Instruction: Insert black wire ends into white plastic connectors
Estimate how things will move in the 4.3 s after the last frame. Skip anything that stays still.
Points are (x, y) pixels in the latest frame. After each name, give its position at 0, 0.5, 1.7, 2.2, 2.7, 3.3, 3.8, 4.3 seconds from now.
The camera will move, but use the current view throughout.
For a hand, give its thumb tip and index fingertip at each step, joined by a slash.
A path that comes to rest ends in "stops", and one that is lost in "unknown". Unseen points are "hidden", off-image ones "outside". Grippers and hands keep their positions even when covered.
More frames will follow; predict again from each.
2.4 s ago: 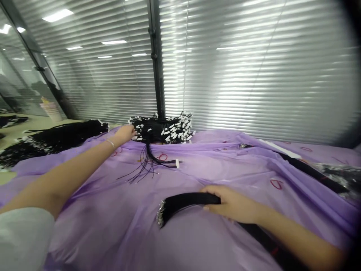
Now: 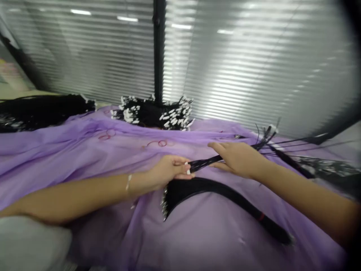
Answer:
black wire harness with white connectors and loose ends: (226, 156) (205, 161) (204, 170) (204, 170) (204, 171) (203, 172) (211, 171) (210, 169)
left hand: (194, 165)/(193, 164) (182, 161)/(184, 158) (176, 179)/(179, 176) stops
right hand: (211, 162)/(211, 146) (175, 189)/(177, 192) (188, 184)/(189, 190) (185, 184)/(187, 190) (185, 183)/(187, 190) (183, 183)/(182, 188) (185, 179)/(186, 185) (186, 180)/(185, 183)

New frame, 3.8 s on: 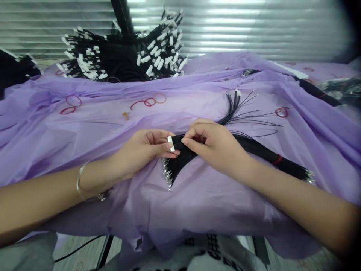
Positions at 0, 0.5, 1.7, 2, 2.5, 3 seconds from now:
black wire harness with white connectors and loose ends: (219, 123) (218, 121) (207, 126) (217, 124) stops
single black wire with metal tip: hidden hidden hidden (181, 138) (179, 145) (178, 146)
left hand: (176, 146)/(179, 141) (175, 146)/(177, 140) (170, 138)/(174, 134) (173, 142)/(178, 138) stops
right hand: (185, 140)/(187, 146) (187, 141)/(187, 145) (178, 160)/(178, 163) (188, 142)/(192, 147) (186, 146)/(188, 151) (183, 146)/(185, 152)

